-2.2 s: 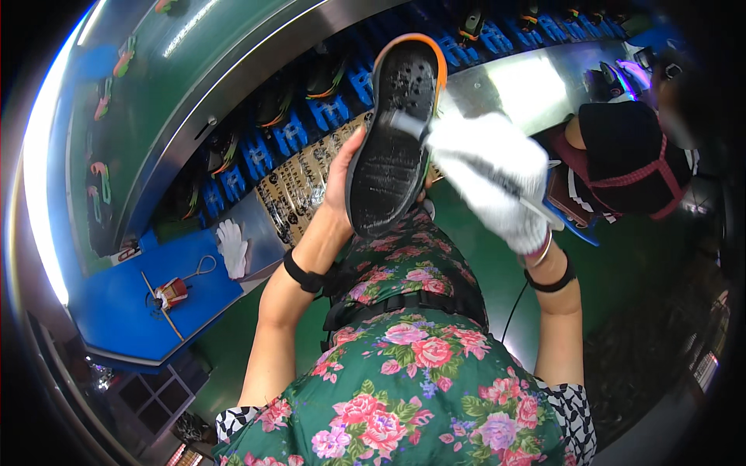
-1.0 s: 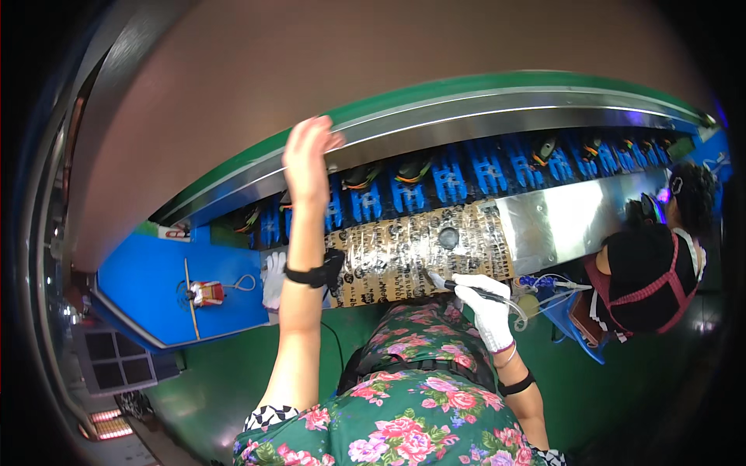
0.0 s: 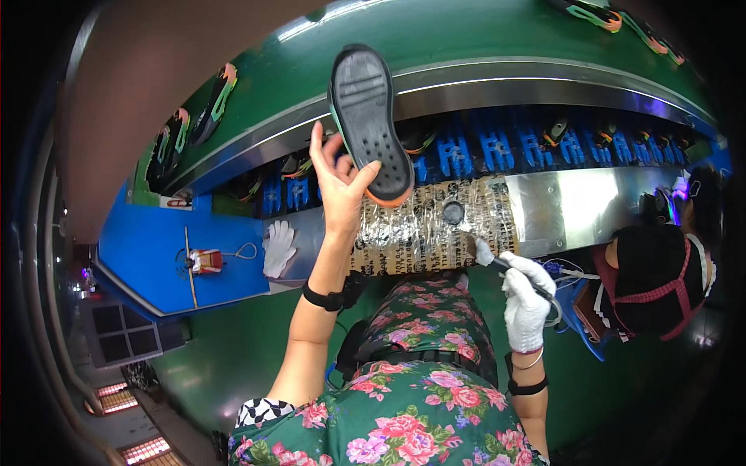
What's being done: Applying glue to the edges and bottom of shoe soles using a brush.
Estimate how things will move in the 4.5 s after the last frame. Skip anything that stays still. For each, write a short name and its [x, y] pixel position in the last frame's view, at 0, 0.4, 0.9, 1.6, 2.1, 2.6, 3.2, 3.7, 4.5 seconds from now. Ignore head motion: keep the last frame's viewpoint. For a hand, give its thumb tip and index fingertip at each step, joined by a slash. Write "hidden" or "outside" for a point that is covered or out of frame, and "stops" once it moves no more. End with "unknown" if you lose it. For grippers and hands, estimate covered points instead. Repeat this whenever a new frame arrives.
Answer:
black shoe sole with orange and green trim: [371, 126] [427, 225] [447, 242] [467, 240] [435, 229] [444, 209] [442, 195] [431, 188] [437, 188]
glue brush with feed tube: [511, 269] [479, 257] [490, 253] [464, 262] [479, 257] [468, 279] [472, 276] [486, 279] [493, 292]
left hand: [371, 162]/[326, 128] [413, 226]/[437, 218] [396, 217]/[460, 210] [413, 219]/[478, 222] [370, 214]/[448, 205] [379, 203]/[481, 240] [401, 199]/[471, 218] [369, 190]/[466, 202] [363, 193]/[469, 205]
right hand: [511, 275]/[513, 261] [479, 274]/[484, 257] [484, 264]/[487, 249] [471, 275]/[471, 270] [482, 283]/[480, 262] [470, 293]/[471, 275] [471, 298]/[470, 281] [477, 296]/[484, 283] [488, 301]/[493, 289]

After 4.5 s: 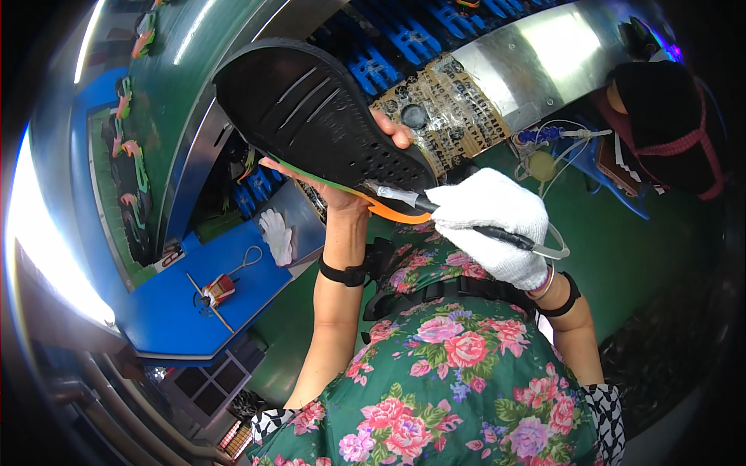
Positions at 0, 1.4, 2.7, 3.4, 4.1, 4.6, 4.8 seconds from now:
black shoe sole with orange and green trim: [323, 128] [342, 118] [354, 113] [342, 126] [346, 126] [350, 122] [351, 120]
glue brush with feed tube: [449, 214] [473, 212] [462, 243] [461, 244] [461, 252] [476, 238] [470, 239]
left hand: [255, 181]/[371, 123] [258, 163]/[390, 119] [275, 150]/[405, 116] [317, 170]/[403, 132] [337, 153]/[407, 139] [320, 147]/[410, 134] [329, 150]/[414, 135]
right hand: [449, 226]/[444, 212] [468, 223]/[468, 210] [464, 258]/[457, 247] [463, 258]/[459, 246] [463, 269]/[464, 263] [475, 251]/[476, 243] [471, 250]/[470, 240]

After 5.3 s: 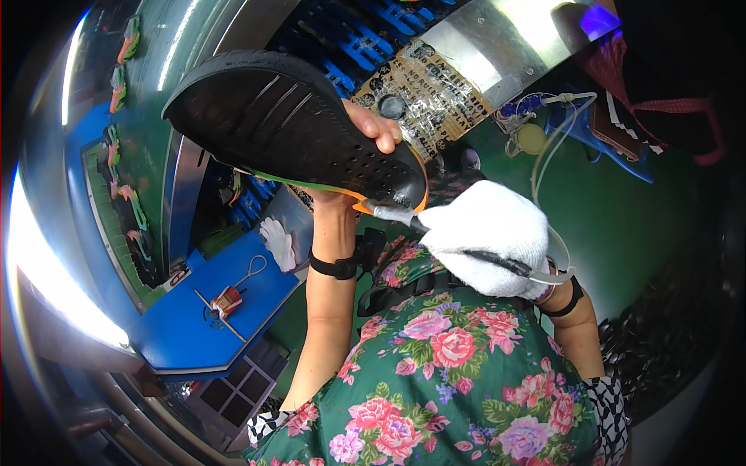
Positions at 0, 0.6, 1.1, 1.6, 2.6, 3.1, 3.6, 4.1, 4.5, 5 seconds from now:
black shoe sole with orange and green trim: [296, 130] [302, 123] [343, 115] [388, 120] [398, 122] [385, 124] [397, 125] [379, 106] [339, 103] [320, 107]
glue brush with feed tube: [441, 236] [448, 225] [448, 209] [437, 254] [461, 127] [447, 165] [408, 123] [400, 178] [404, 170] [408, 213]
left hand: [300, 156]/[357, 133] [289, 143]/[358, 123] [250, 149]/[382, 96] [285, 119]/[414, 104] [371, 109]/[419, 104] [315, 143]/[372, 116] [353, 137]/[418, 114] [353, 126]/[418, 100] [307, 125]/[382, 72] [297, 138]/[372, 77]
right hand: [445, 246]/[438, 237] [448, 237]/[444, 226] [444, 225]/[438, 213] [437, 262]/[419, 254] [456, 143]/[446, 125] [434, 173]/[424, 158] [430, 171]/[400, 141] [414, 201]/[387, 179] [418, 201]/[395, 168] [413, 226]/[390, 218]

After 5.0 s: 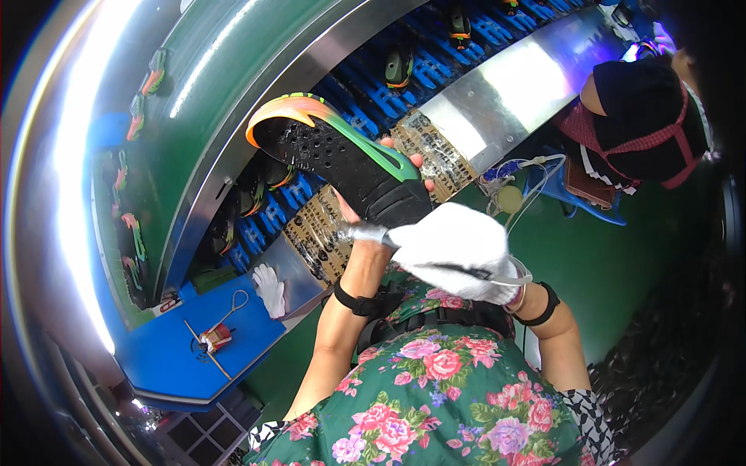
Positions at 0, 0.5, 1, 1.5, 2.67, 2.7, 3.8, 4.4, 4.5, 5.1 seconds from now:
black shoe sole with orange and green trim: [344, 161] [338, 163] [345, 160] [382, 163] [395, 179] [390, 176] [192, 235] hidden hidden hidden
glue brush with feed tube: [414, 247] [414, 256] [427, 249] [414, 247] [433, 166] [426, 191] [446, 206] [431, 214] [434, 212] [467, 213]
left hand: [321, 184]/[386, 141] [304, 177]/[379, 131] [305, 172]/[386, 130] [324, 167]/[397, 143] [359, 176]/[402, 162] [354, 176]/[393, 159] [171, 282]/[194, 212] [170, 170]/[172, 148] [230, 90]/[219, 77] outside
right hand: [416, 259]/[401, 249] [416, 271]/[403, 262] [432, 266]/[430, 258] [429, 280]/[408, 266] [432, 194]/[412, 181] [425, 214]/[404, 203] [447, 206]/[441, 190] [426, 216]/[420, 204] [429, 213]/[424, 201] [464, 210]/[464, 200]

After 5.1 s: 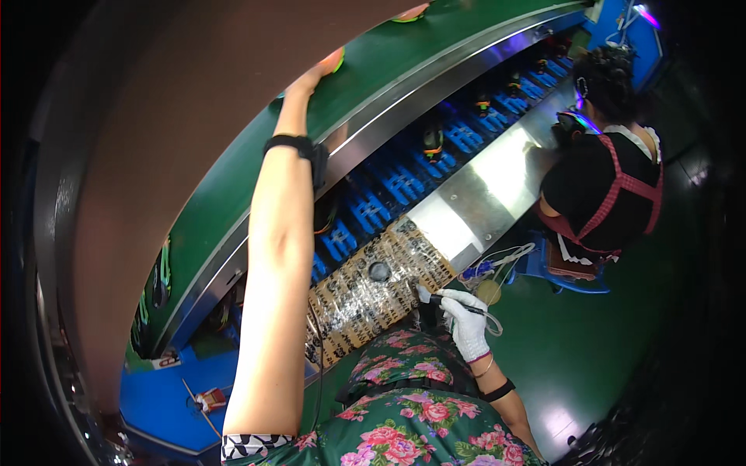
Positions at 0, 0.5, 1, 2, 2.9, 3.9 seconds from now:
black shoe sole with orange and green trim: [326, 64] [279, 130] [316, 278] [372, 295] [346, 287] [327, 276]
glue brush with feed tube: [449, 303] [441, 298] [418, 297] [363, 296] [368, 316] [375, 318]
left hand: [326, 61]/[312, 57] [258, 133]/[258, 138] [307, 283]/[323, 281] [325, 307]/[384, 278] [311, 301]/[364, 278] [308, 294]/[361, 278]
right hand: [446, 301]/[446, 293] [437, 299]/[433, 290] [417, 301]/[409, 285] [380, 324]/[372, 314] [376, 328]/[363, 313] [381, 339]/[368, 327]

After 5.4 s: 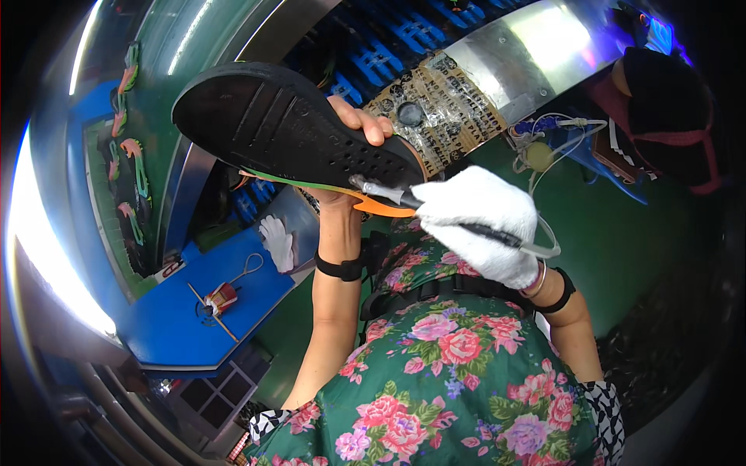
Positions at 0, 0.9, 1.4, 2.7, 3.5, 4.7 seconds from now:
black shoe sole with orange and green trim: [297, 134] [307, 127] [314, 120] [334, 112] [340, 114] [418, 111]
glue brush with feed tube: [431, 207] [453, 214] [444, 228] [447, 239] [463, 229] [463, 238]
left hand: [269, 154]/[340, 122] [317, 135]/[371, 123] [271, 151]/[366, 116] [318, 135]/[386, 112] [340, 125]/[396, 115] [295, 109]/[449, 91]
right hand: [432, 228]/[427, 211] [452, 226]/[449, 211] [445, 249]/[444, 231] [452, 263]/[437, 257] [466, 241]/[464, 228] [466, 256]/[450, 242]

